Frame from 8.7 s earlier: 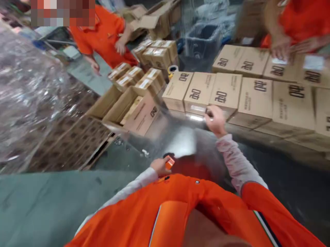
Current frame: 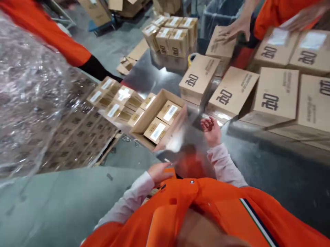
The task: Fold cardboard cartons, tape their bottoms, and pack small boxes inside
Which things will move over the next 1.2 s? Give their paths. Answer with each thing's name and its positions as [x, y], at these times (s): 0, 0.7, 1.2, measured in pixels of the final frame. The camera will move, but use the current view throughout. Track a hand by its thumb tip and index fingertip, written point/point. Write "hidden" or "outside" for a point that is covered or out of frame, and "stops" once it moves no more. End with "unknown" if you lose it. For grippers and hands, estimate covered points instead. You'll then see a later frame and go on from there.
orange tape dispenser: [168, 173] [156, 174] hidden
brown printed carton: [160, 122] [160, 147] [163, 151]
left hand: [172, 172]/[172, 160] [159, 174]/[166, 158] [148, 171]/[155, 149]
right hand: [206, 121]/[196, 118] [169, 135]/[186, 115] [167, 156]/[177, 143]

